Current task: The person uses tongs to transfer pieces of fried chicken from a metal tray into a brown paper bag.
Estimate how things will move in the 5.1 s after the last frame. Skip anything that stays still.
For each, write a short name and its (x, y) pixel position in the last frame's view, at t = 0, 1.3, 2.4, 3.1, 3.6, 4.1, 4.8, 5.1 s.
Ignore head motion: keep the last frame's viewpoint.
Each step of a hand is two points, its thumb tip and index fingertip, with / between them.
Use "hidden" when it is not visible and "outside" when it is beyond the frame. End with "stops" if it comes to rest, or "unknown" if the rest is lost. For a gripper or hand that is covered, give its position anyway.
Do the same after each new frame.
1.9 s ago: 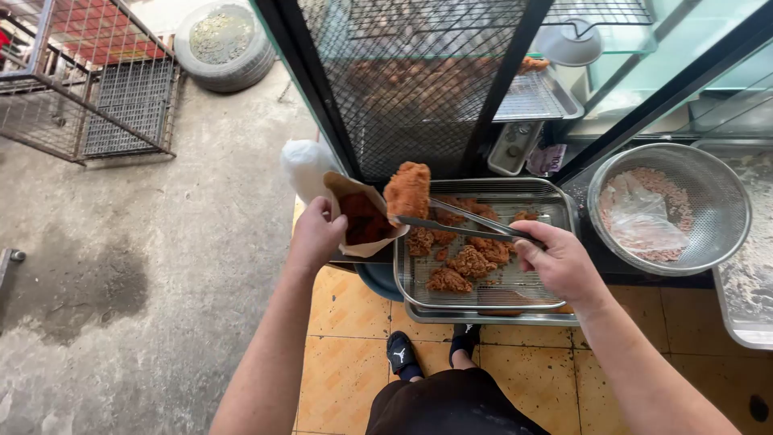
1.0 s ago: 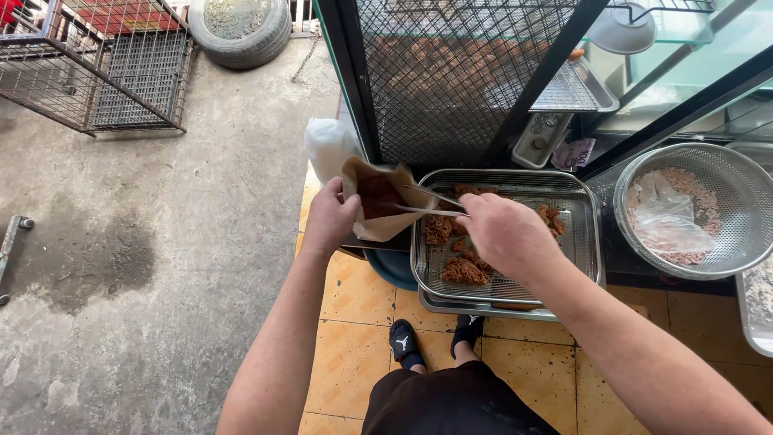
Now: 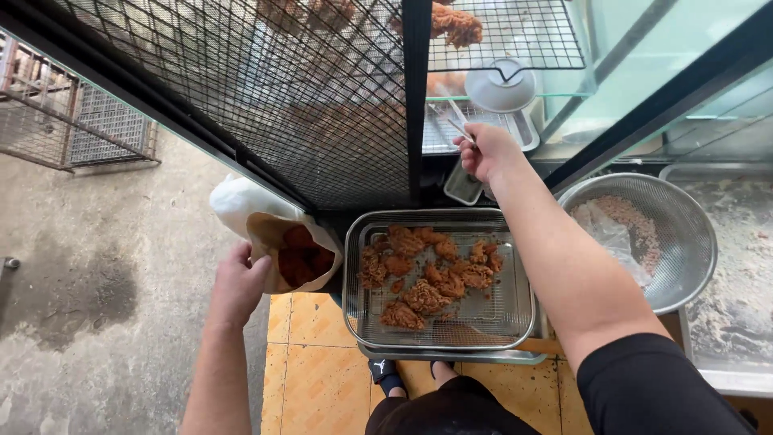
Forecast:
metal tongs: (455, 117) (507, 180) (493, 122) (466, 138) (483, 139) (508, 223) (448, 284) (440, 271)
lumpy golden fried chicken piece: (446, 83) (463, 139) hidden hidden hidden hidden hidden hidden
right hand: (468, 126)/(459, 139) (527, 228)/(516, 226) (507, 128)/(499, 143) (481, 153)/(478, 164) (505, 171)/(503, 178) (539, 261)/(541, 258) (469, 320)/(479, 303) (479, 295)/(481, 278)

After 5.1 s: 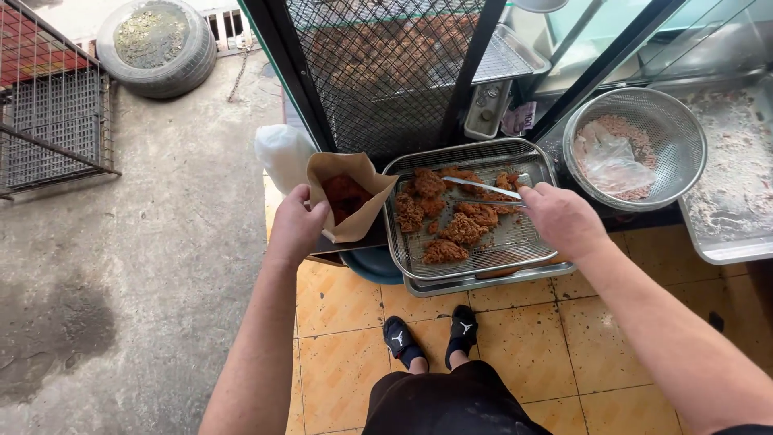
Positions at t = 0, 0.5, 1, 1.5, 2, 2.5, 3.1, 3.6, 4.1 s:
metal tongs: (486, 193) (471, 189) (535, 199) (527, 227) (515, 215) (501, 203) (493, 203) (543, 188) (542, 211)
dark crispy fried chicken piece: (428, 184) (427, 187) (489, 173) (492, 167) stops
crumbly fried chicken piece: (463, 228) (463, 228) (463, 228) (463, 228) (463, 228) (463, 228) (459, 225) (484, 178) (492, 176)
right hand: (526, 205)/(525, 189) (513, 198)/(508, 186) (573, 213)/(565, 221) (561, 240)/(563, 233) (549, 219)/(553, 211) (530, 198)/(528, 185) (522, 189)/(520, 180) (583, 197)/(579, 199) (569, 245)/(573, 235)

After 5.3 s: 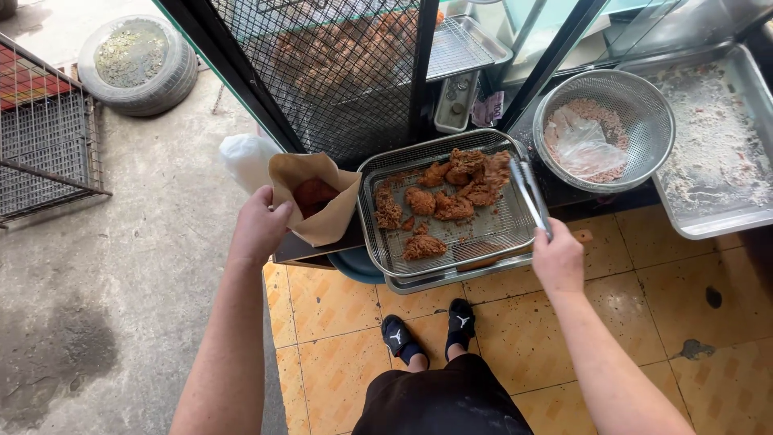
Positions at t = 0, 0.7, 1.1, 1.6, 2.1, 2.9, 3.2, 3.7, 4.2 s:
metal tongs: (529, 196) (527, 205) (529, 213) (504, 200) (515, 192) (429, 69) (448, 65) (452, 61) (545, 31)
crumbly fried chicken piece: (495, 169) (502, 173) (493, 164) (461, 175) (454, 191) stops
left hand: (290, 202)/(288, 196) (289, 203)/(288, 196) (289, 203)/(288, 197) (295, 204)/(292, 204) (298, 206)/(292, 208) (289, 219)/(282, 225) (292, 217)/(289, 223) stops
right hand: (538, 228)/(542, 225) (546, 229)/(538, 235) (556, 246)/(543, 245) (537, 223)/(530, 222) (545, 205)/(545, 198) (452, 86)/(449, 101) (462, 79)/(469, 85) (469, 77)/(478, 83) (592, 73)/(588, 60)

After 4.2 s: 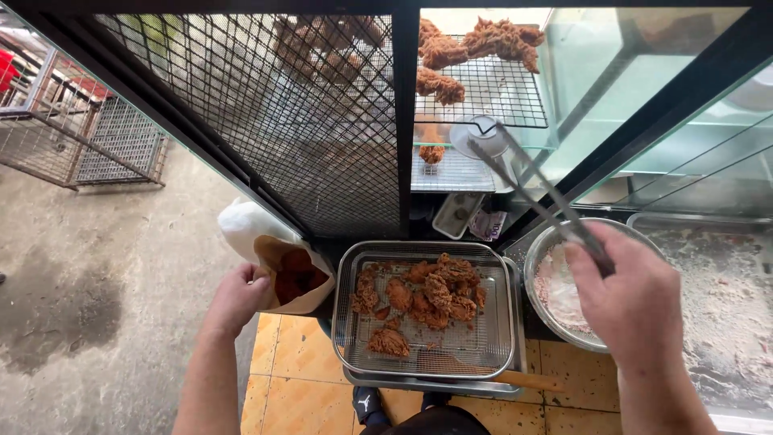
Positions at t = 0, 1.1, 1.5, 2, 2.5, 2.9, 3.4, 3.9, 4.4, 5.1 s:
metal tongs: (537, 191) (513, 51) (524, 174) (520, 305) (367, 279) (322, 298) (311, 283) (532, 238) (492, 79) (493, 94)
large golden fried chicken piece: (495, 40) (476, 30) (453, 96) (485, 259) (286, 256) (251, 303) (286, 282) (300, 272) stops
right hand: (573, 253)/(577, 234) (543, 94)/(554, 95) (570, 230)/(561, 215) (548, 344)/(529, 331) (412, 297)/(404, 287) (357, 309)/(361, 292) (332, 307)/(360, 301) (567, 291)/(570, 265) (515, 108)/(532, 102) (516, 141)/(524, 134)

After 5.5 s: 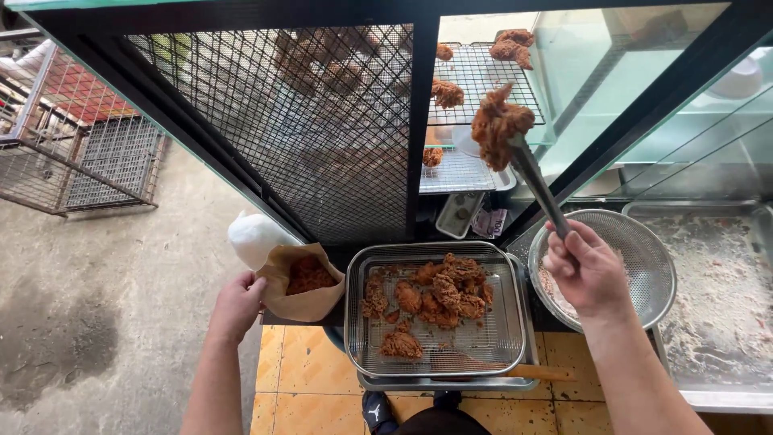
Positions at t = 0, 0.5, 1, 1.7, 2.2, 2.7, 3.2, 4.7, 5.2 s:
metal tongs: (537, 184) (521, 76) (441, 67) (496, 84) (527, 108) (502, 135) (486, 277) (440, 317) (451, 315)
chunky brown fried chicken piece: (499, 126) (500, 49) (510, 55) (510, 55) hidden hidden hidden hidden hidden
fried chicken drumstick: (443, 52) (443, 52) (443, 52) (449, 52) (498, 66) (503, 73) (503, 73) hidden hidden
right hand: (576, 232)/(561, 222) (527, 113)/(538, 114) (458, 77)/(472, 73) (524, 130)/(516, 129) (534, 153)/(525, 156) (536, 183)/(537, 171) (515, 316)/(514, 308) (456, 334)/(467, 329) (474, 338)/(482, 325)

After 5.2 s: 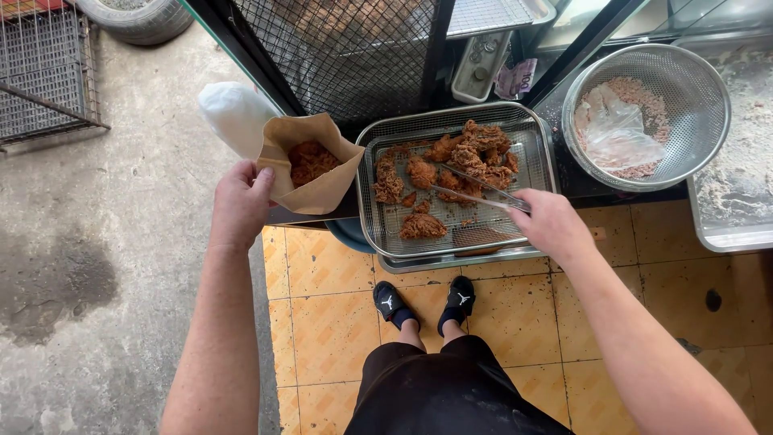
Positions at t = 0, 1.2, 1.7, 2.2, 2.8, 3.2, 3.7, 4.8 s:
metal tongs: (481, 191) (554, 207) (556, 166) (561, 195) (457, 208) (497, 216) (518, 225) (509, 158)
tapered crispy fried chicken piece: (422, 226) (504, 160) (513, 131) stops
reddish fried chicken piece: (458, 190) (458, 190) (458, 190) (458, 190) (458, 190) (458, 190) (465, 204) (471, 214)
left hand: (269, 168)/(274, 171) (270, 165)/(276, 169) (268, 166)/(274, 169) (268, 166)/(274, 169) (273, 169)/(279, 173) (275, 168)/(280, 173) (270, 165)/(277, 168) (287, 181)/(277, 172)
right hand: (509, 208)/(514, 196) (592, 231)/(579, 240) (584, 202)/(592, 190) (584, 225)/(583, 214) (486, 227)/(492, 215) (526, 246)/(531, 228) (556, 250)/(558, 235) (543, 187)/(533, 189)

